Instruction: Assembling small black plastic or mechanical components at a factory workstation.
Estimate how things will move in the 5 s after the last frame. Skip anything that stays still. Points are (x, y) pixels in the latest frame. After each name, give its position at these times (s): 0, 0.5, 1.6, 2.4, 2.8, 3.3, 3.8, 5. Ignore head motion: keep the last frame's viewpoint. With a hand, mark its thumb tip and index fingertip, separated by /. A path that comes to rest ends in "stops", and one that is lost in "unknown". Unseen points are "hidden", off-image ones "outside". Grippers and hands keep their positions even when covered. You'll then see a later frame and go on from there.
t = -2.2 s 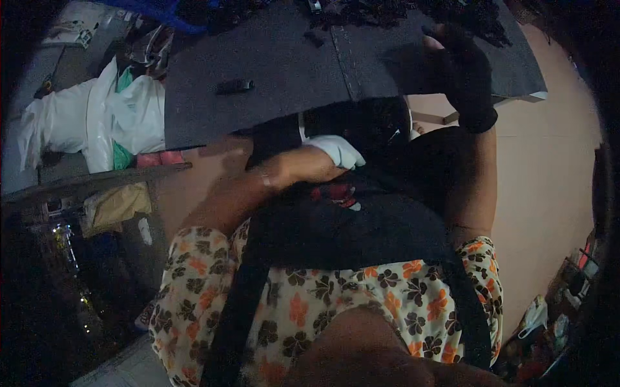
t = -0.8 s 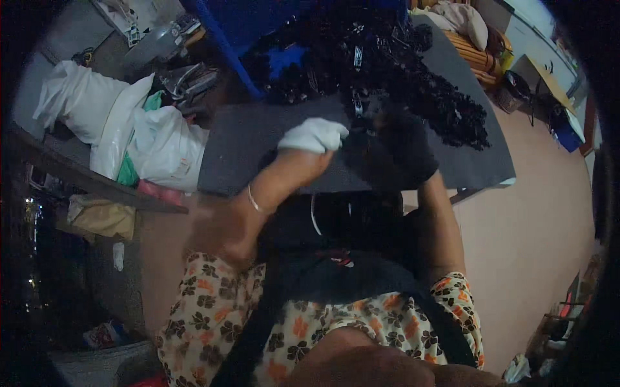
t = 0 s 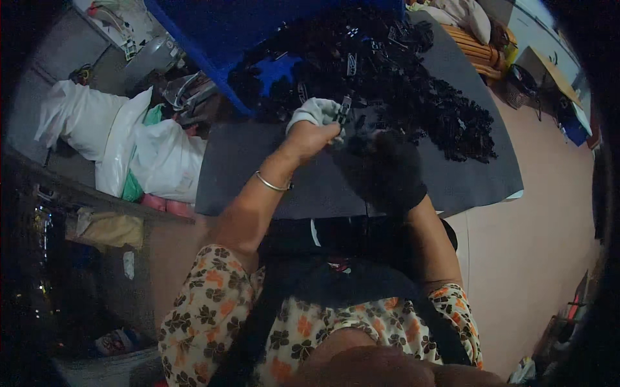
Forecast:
black plastic clip: (344, 112) (339, 151) (340, 161) (276, 156) (275, 158) (274, 162) (272, 167) (272, 167)
black plastic clip: hidden hidden hidden hidden hidden (306, 135) (344, 162) (352, 167)
left hand: (337, 124)/(338, 110) (340, 158)/(344, 139) (339, 171)/(341, 154) (276, 160)/(271, 157) (310, 101)/(306, 88) (319, 133)/(320, 126) (342, 167)/(348, 146) (349, 181)/(356, 159)
right hand: (361, 156)/(364, 146) (362, 166)/(358, 156) (349, 174)/(353, 165) (385, 176)/(385, 159) (379, 169)/(377, 157) (372, 166)/(366, 156) (369, 174)/(368, 170) (355, 174)/(359, 171)

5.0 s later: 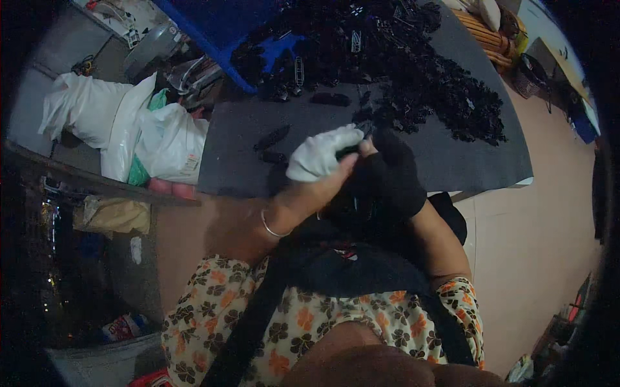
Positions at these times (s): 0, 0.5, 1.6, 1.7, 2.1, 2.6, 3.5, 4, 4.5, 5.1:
black plastic clip: (355, 139) (320, 148) (256, 133) stops
black plastic clip: (329, 100) (329, 100) (348, 117) (343, 120) (355, 139) (349, 136) (363, 129) (348, 154) (261, 129) (257, 131)
left hand: (352, 156)/(359, 133) (314, 145)/(321, 133) (337, 129)/(335, 115) (338, 130)/(336, 115) (350, 144)/(356, 127) (344, 145)/(349, 124) (354, 160)/(364, 143) (342, 160)/(348, 146) (256, 121)/(252, 115) (279, 102)/(279, 93)
right hand: (359, 149)/(364, 147) (354, 161)/(360, 147) (387, 134)/(387, 117) (386, 134)/(384, 116) (362, 160)/(368, 145) (362, 159)/(361, 141) (362, 155)/(362, 157) (360, 157)/(361, 145) (382, 136)/(386, 119) (381, 136)/(385, 125)

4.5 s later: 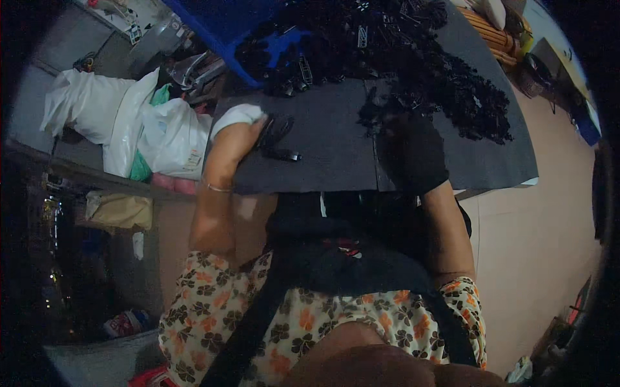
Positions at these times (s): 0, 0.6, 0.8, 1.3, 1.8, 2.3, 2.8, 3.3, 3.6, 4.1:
black plastic clip: (281, 90) (282, 90) (294, 94) (358, 128) (353, 132) (355, 138) (353, 150) hidden hidden hidden
left hand: (253, 118)/(249, 112) (276, 98)/(276, 88) (289, 97)/(289, 84) (353, 136)/(360, 117) (352, 142)/(357, 120) (355, 145)/(358, 123) (353, 151)/(358, 136) (258, 112)/(256, 108) (284, 95)/(273, 87) (270, 87)/(274, 78)
right hand: (384, 131)/(388, 113) (382, 131)/(387, 119) (382, 134)/(385, 121) (378, 141)/(376, 129) (372, 142)/(371, 131) (374, 134)/(371, 138) (364, 155)/(370, 138) (402, 126)/(410, 113) (407, 125)/(413, 109) (408, 127)/(412, 104)

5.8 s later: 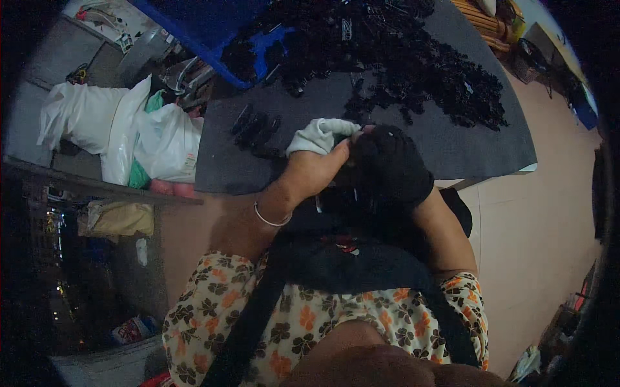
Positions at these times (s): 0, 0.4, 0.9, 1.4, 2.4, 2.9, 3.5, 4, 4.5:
black plastic clip: (349, 138) (344, 142) (345, 143) hidden hidden (238, 119) (238, 119) (238, 119) hidden
black plastic clip: (294, 83) (294, 83) (294, 83) (294, 83) (299, 97) (352, 125) (351, 133) (349, 144) hidden
left hand: (352, 142)/(356, 131) (351, 145)/(348, 138) (341, 148)/(340, 137) (244, 116)/(245, 110) (292, 102)/(294, 84) (346, 132)/(351, 113) (354, 139)/(353, 121) (353, 149)/(354, 136) (261, 116)/(262, 108)
right hand: (358, 164)/(355, 141) (352, 163)/(344, 142) (362, 151)/(366, 142) (398, 123)/(406, 103) (395, 124)/(394, 109) (370, 141)/(375, 123) (371, 152)/(371, 129) (365, 150)/(369, 132) (390, 127)/(397, 116)

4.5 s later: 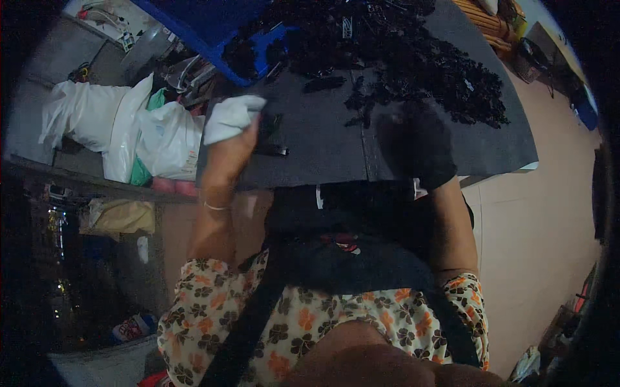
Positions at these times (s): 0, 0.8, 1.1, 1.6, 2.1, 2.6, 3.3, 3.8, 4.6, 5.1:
black plastic clip: (325, 84) (328, 84) (344, 109) (344, 112) (344, 129) (346, 139) (353, 140) (297, 117) (277, 112) (266, 109)
black plastic clip: hidden hidden hidden hidden hidden hidden hidden hidden (321, 77) (358, 120)
left hand: (264, 112)/(265, 105) (323, 90)/(330, 78) (332, 106)/(346, 95) (330, 122)/(337, 106) (343, 136)/(347, 115) (349, 147)/(353, 127) (348, 144)/(352, 131) (303, 124)/(306, 115) (315, 81)/(319, 70) (348, 112)/(360, 107)
right hand: (391, 124)/(398, 114) (412, 117)/(415, 101) (397, 127)/(397, 111) (386, 122)/(388, 114) (372, 142)/(374, 129) (370, 156)/(371, 142) (362, 152)/(365, 133) (365, 143)/(368, 129) (379, 127)/(379, 114) (371, 143)/(377, 133)

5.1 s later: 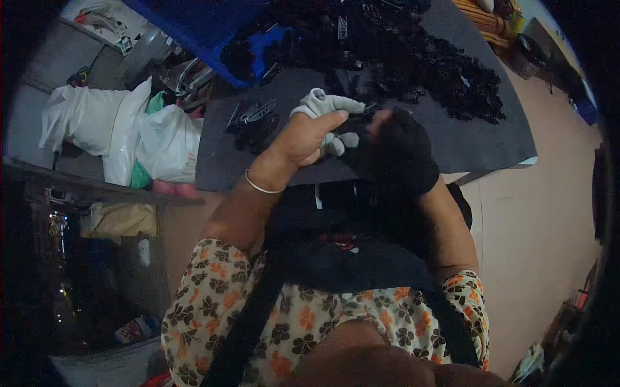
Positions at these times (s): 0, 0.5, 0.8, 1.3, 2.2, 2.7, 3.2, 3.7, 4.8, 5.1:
black plastic clip: (353, 118) (349, 127) (349, 117) (354, 128) (258, 112) stops
black plastic clip: hidden hidden hidden hidden hidden (314, 76) (330, 109) (350, 122) (340, 143) (349, 166)
left hand: (343, 111)/(355, 106) (349, 127)/(359, 115) (346, 127)/(351, 108) (351, 140)/(354, 119) (325, 97)/(337, 84) (312, 83)/(315, 59) (321, 112)/(323, 96) (343, 128)/(345, 106) (349, 147)/(350, 134) (340, 172)/(344, 159)
right hand: (367, 141)/(372, 131) (370, 150)/(370, 132) (372, 130)/(378, 122) (364, 133)/(367, 127) (408, 107)/(410, 95) (404, 107)/(408, 96) (414, 114)/(414, 98) (382, 129)/(380, 116) (366, 159)/(361, 145) (356, 172)/(357, 155)

